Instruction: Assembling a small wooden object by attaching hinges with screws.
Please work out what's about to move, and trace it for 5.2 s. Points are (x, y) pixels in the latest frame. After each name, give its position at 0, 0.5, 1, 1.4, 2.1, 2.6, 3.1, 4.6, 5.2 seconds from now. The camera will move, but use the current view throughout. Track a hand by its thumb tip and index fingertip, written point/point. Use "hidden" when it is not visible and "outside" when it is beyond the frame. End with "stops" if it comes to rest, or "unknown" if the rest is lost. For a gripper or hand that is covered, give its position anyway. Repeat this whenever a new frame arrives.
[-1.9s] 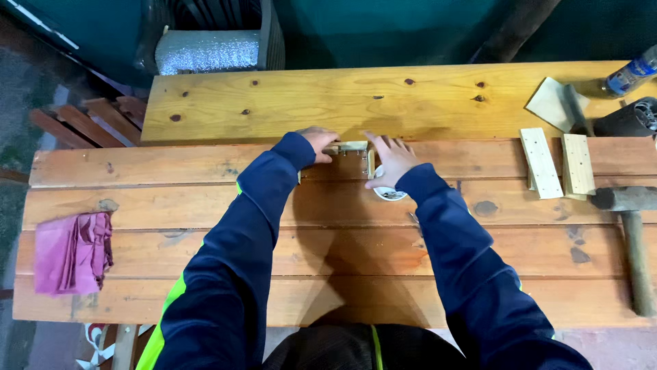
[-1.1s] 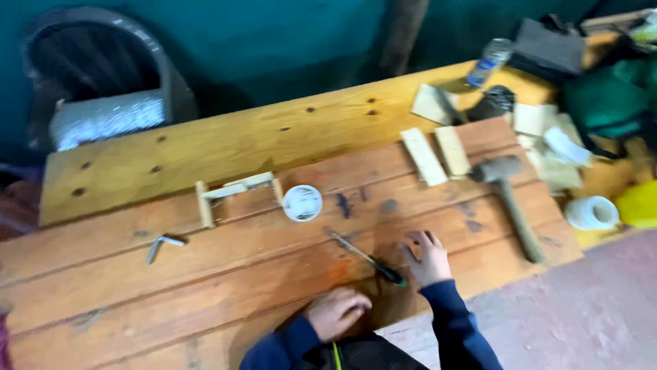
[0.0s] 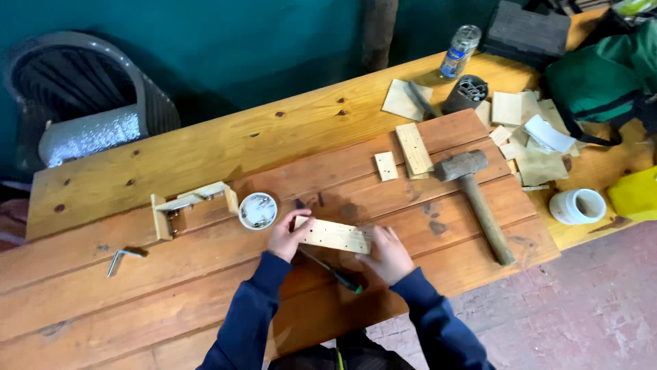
long drilled wooden plank: (334, 235) (363, 193) (362, 185) stops
small drilled wooden block: (386, 165) (386, 165) (387, 151) (286, 275) (273, 279) (264, 281) (264, 281) (269, 279) (264, 276)
metal angle hinge bracket: (120, 256) (120, 256) (120, 256) (120, 256) (120, 256) (120, 261) hidden (270, 287) (265, 284)
left hand: (315, 218)/(310, 208) (338, 194)/(336, 186) (339, 192)/(337, 179) (283, 286)/(276, 273) (209, 301)/(204, 294) (119, 277)/(108, 272) (114, 291)/(108, 288) (263, 294)/(260, 275) (255, 288)/(253, 273)
right hand: (355, 256)/(366, 230) (391, 201)/(384, 186) (383, 166)/(399, 149) (292, 282)/(289, 263) (214, 280)/(215, 269) (135, 263)/(135, 258) (146, 264)/(131, 259) (280, 287)/(278, 282) (277, 286)/(276, 279)

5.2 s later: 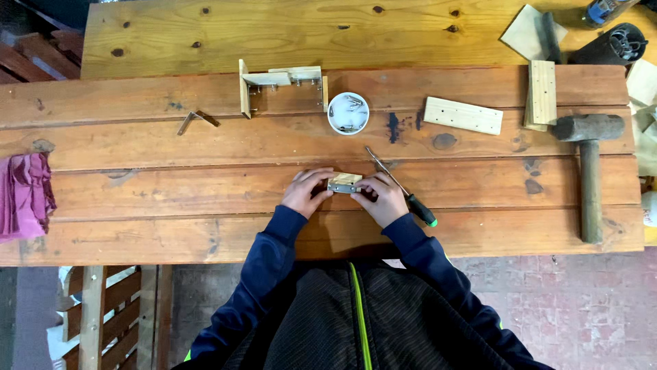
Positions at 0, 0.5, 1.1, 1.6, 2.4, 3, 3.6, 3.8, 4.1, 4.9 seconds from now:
metal angle hinge bracket: (344, 189) (342, 187) (342, 186) (340, 186) (338, 175) (336, 176) (337, 175) (338, 176) (336, 175) (332, 175)
right hand: (355, 194)/(358, 187) (353, 193)/(356, 186) (354, 192)/(358, 183) (350, 192)/(354, 185) (350, 180)/(354, 176) (353, 109)/(352, 113) (353, 118)/(358, 120) (359, 117)/(360, 121) (368, 128)/(368, 110) (349, 180)/(348, 175)

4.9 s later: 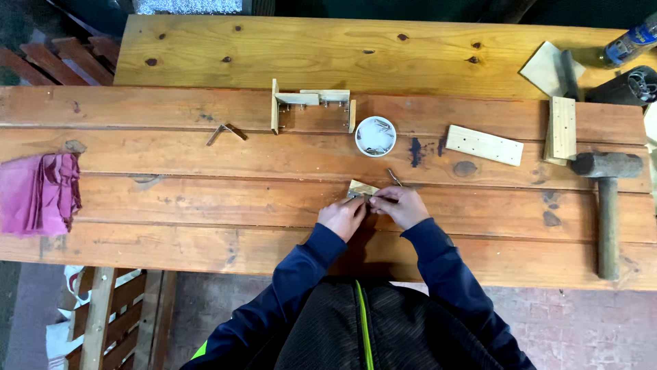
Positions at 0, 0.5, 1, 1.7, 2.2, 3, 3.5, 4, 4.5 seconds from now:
black and green screwdriver: (396, 180) (396, 180) (428, 211) (443, 215) (423, 214) (420, 212) (412, 208) (405, 203) (393, 202)
right hand: (372, 201)/(371, 195) (372, 197)/(374, 198) (389, 205)/(393, 200) (432, 216)/(448, 205) (418, 212)/(432, 200) (411, 212)/(426, 199) (403, 202)/(416, 185) (391, 205)/(414, 193) (385, 209)/(379, 203)

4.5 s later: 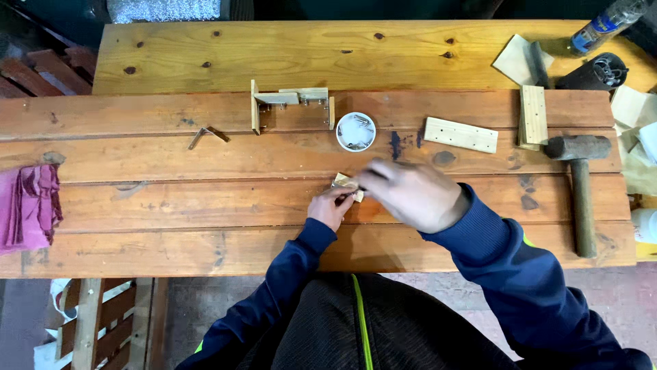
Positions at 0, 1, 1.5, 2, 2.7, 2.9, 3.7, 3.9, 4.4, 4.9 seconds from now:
black and green screwdriver: (366, 184) (373, 186) (375, 182) (375, 180) (442, 188) (429, 182) stops
left hand: (352, 196)/(352, 190) (352, 195)/(352, 188) (353, 195)/(353, 189) (352, 196)/(352, 188) (357, 203)/(357, 190) (359, 211)/(358, 195) (354, 215)/(349, 193) (355, 214)/(351, 190) (355, 218)/(351, 196) (351, 214)/(351, 198)
right hand: (364, 195)/(358, 189) (375, 188)/(371, 174) (372, 203)/(368, 187) (374, 200)/(367, 186) (444, 204)/(457, 198) (429, 193)/(445, 185) (362, 145)/(368, 146) (358, 173)/(359, 169) (352, 184)/(349, 181) (350, 186)/(350, 181)

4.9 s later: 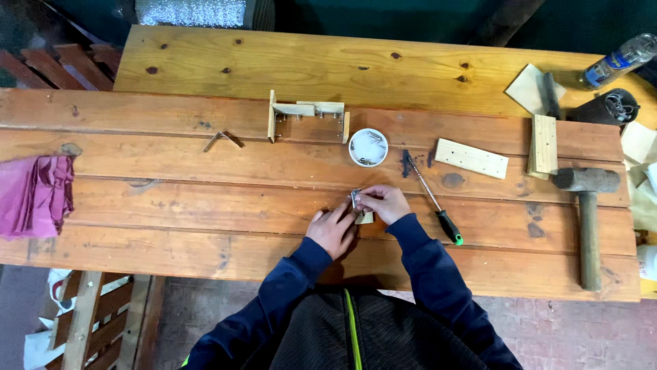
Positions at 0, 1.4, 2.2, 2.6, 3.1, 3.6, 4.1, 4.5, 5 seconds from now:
black and green screwdriver: (436, 205) (436, 205) (460, 209) (401, 196) (391, 195) (381, 188) (380, 190) (368, 187) (373, 187)
left hand: (356, 227)/(358, 211) (354, 201)/(356, 195) (355, 204)/(356, 197) (355, 203)/(356, 196) (355, 204)/(357, 198) (354, 203)/(356, 197) stops
right hand: (357, 199)/(357, 194) (357, 202)/(360, 198) (465, 216)/(487, 204) (401, 198)/(413, 178) (391, 198)/(393, 183) (362, 183)/(394, 180) (362, 201)/(384, 187) (359, 207)/(355, 202) (362, 198)/(380, 182)

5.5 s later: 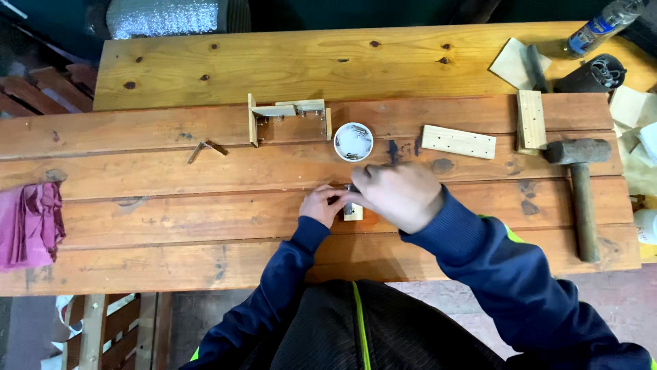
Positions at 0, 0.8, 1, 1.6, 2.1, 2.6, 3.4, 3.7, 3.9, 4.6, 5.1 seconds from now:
black and green screwdriver: (355, 186) (357, 178) (354, 178) (347, 169) (360, 174) (363, 172) (356, 171) (353, 171) (352, 170) (348, 168) (354, 170)
right hand: (350, 201)/(359, 184) (350, 192)/(360, 174) (341, 194)/(361, 167) (340, 189)/(342, 171) (356, 186)/(363, 165) (352, 189)/(362, 173) (334, 195)/(354, 179) (354, 186)/(345, 179) (349, 189)/(354, 183) (345, 181)/(351, 184) (361, 176)/(356, 174)

